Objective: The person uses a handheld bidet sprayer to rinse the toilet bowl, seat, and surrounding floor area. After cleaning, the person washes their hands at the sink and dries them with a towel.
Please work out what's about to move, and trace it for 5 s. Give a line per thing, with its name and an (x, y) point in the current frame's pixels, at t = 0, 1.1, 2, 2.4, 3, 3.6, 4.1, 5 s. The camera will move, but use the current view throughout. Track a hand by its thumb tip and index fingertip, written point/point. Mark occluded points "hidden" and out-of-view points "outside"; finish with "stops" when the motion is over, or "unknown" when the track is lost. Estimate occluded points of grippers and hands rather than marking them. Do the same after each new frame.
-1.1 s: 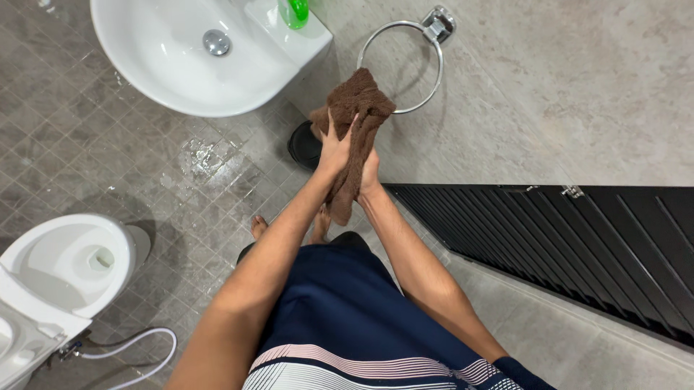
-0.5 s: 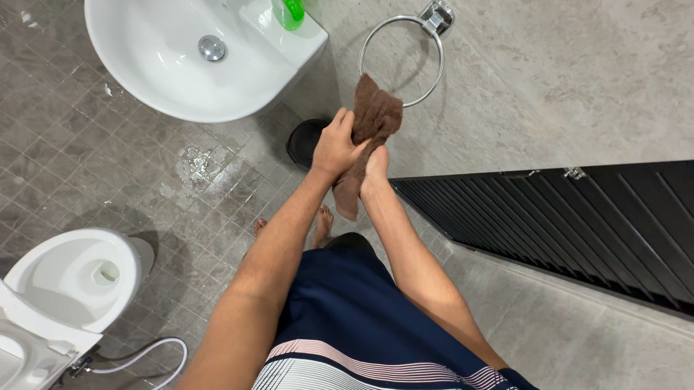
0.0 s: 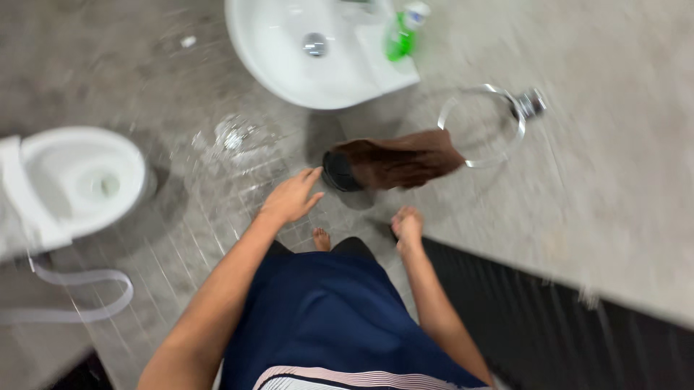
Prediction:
left hand: (321, 197)/(320, 171) (68, 352)/(46, 358) outside outside outside outside outside outside
right hand: (399, 205)/(402, 200) (103, 219)/(111, 219) outside outside outside stops

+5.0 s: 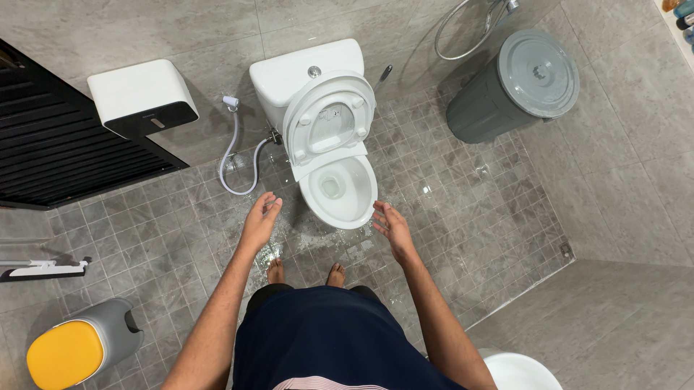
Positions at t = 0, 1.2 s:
left hand: (279, 201)/(271, 193) (327, 197)/(309, 170)
right hand: (388, 204)/(377, 202) (404, 175)/(387, 170)

